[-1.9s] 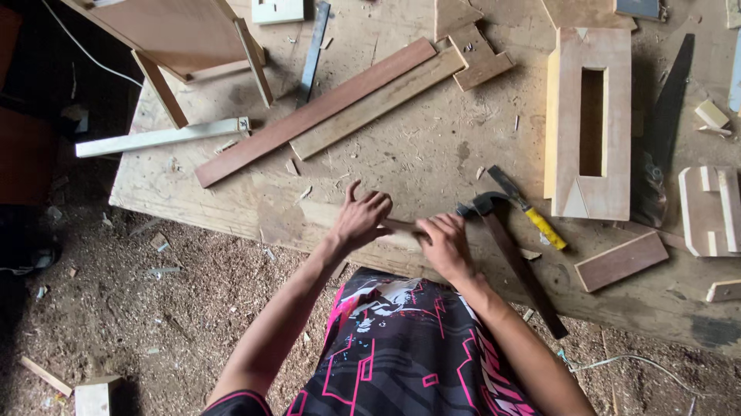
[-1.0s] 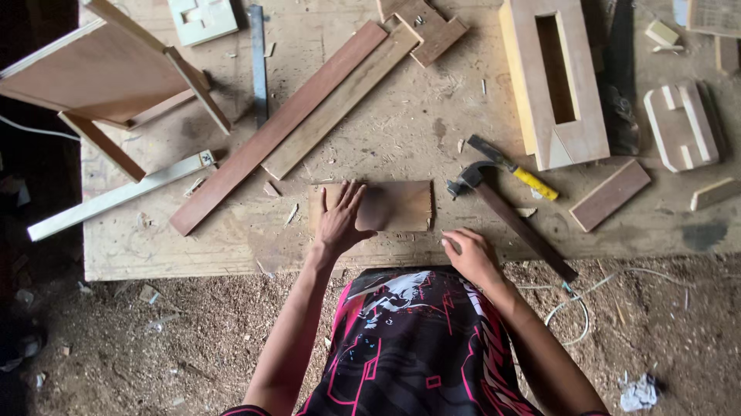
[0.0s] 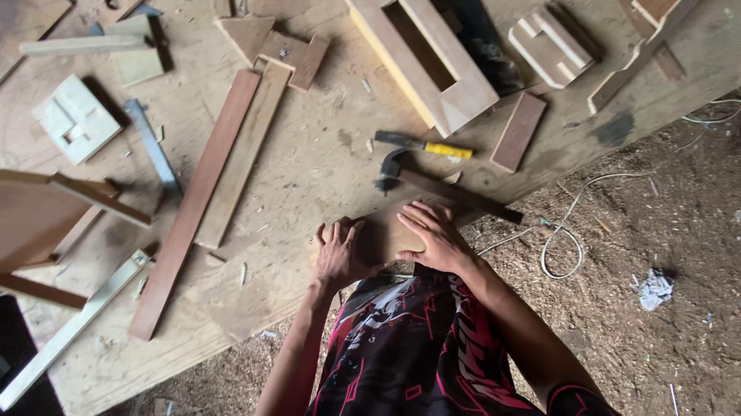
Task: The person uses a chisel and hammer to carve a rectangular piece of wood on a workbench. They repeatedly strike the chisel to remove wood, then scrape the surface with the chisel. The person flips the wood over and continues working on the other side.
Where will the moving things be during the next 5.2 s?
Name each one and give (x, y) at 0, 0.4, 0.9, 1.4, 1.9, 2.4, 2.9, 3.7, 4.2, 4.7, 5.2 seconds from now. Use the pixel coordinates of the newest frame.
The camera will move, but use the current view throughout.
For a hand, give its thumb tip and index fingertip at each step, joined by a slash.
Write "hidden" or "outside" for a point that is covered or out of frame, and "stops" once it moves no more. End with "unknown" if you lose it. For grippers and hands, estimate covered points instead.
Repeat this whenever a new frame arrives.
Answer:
thin rectangular wooden board with dark stain: (380, 236) (431, 205) (470, 165) (491, 143) (491, 136) (490, 134) (466, 153) (441, 173) (402, 186) (396, 197) (403, 193)
left hand: (380, 270)/(361, 220) (428, 241)/(407, 191) (468, 204)/(445, 158) (496, 183)/(465, 137) (498, 171)/(465, 128) (490, 173)/(462, 130) (469, 188)/(444, 140) (437, 207)/(423, 162) (408, 217)/(383, 180) (406, 225)/(376, 190) (412, 222)/(385, 187)
right hand: (398, 257)/(402, 213) (454, 189)/(456, 173) (486, 140)/(482, 134) (499, 110)/(492, 106) (503, 108)/(495, 102) (496, 109)/(490, 105) (474, 127)/(468, 120) (459, 209)/(453, 141) (430, 210)/(407, 148) (426, 217)/(396, 161) (431, 216)/(407, 157)

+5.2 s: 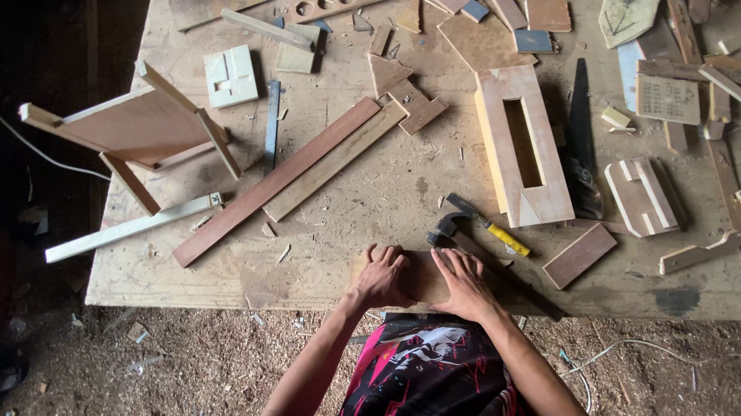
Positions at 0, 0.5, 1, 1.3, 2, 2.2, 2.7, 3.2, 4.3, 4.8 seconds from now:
thin rectangular wooden board with dark stain: (417, 277) (458, 276) (534, 260) (587, 262) (705, 174) (697, 160) outside outside (643, 229) (561, 231)
small reddish-brown wooden block: hidden hidden hidden hidden outside outside outside outside outside (622, 225)
left hand: (412, 307)/(404, 263) (452, 305)/(452, 259) (544, 290)/(539, 244) (580, 272)/(591, 246) (689, 181)/(697, 163) (707, 149)/(716, 133) outside outside outside/(663, 241) (618, 237)/(571, 230)
right hand: (432, 310)/(435, 248) (475, 313)/(499, 252) (583, 311)/(633, 286) (624, 290)/(672, 269) outside outside outside outside (729, 237)/(706, 234) (594, 222)/(579, 221)

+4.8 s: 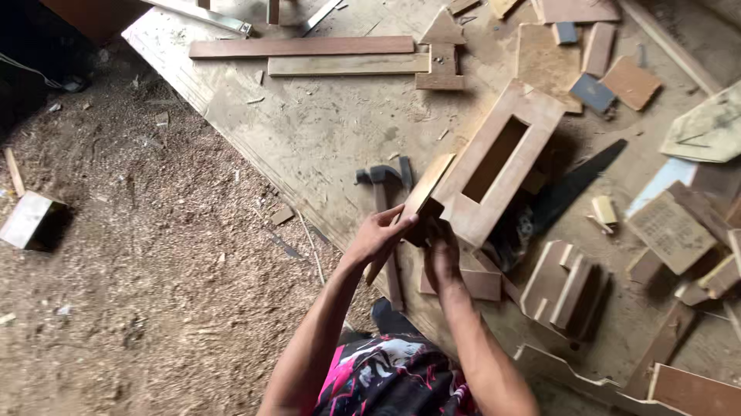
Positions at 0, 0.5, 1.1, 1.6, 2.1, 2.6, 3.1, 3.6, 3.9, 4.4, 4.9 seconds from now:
thin rectangular wooden board with dark stain: (410, 215) (359, 165) (330, 114) (334, 121) (328, 116) stops
small reddish-brown wooden block: (425, 218) (348, 129) hidden hidden hidden hidden hidden hidden hidden hidden hidden
claw hammer with dark wooden handle: (386, 231) (386, 231) (386, 231) (386, 231) (390, 195) (447, 112) (466, 98) (346, 143) (337, 149) (337, 151) (331, 145)
small metal nail: hidden hidden hidden hidden hidden hidden hidden (327, 144) (313, 136) (305, 95) (312, 90)
left hand: (410, 221)/(403, 208) (342, 144)/(356, 156) (292, 103)/(305, 77) (300, 119)/(307, 75) (308, 99)/(299, 64) (274, 129)/(269, 112) (290, 142)/(290, 138) (325, 142)/(337, 143) (304, 128)/(311, 126) (306, 95)/(309, 94) (312, 90)/(313, 89)
right hand: (435, 223)/(428, 218) (375, 146)/(384, 146) (314, 127)/(325, 110) (337, 148)/(354, 137) (381, 199)/(400, 193) (442, 113)/(451, 127) (456, 115)/(466, 125) (334, 145)/(334, 150) (328, 155)/(337, 167) (330, 157)/(340, 169) (327, 147)/(334, 163)

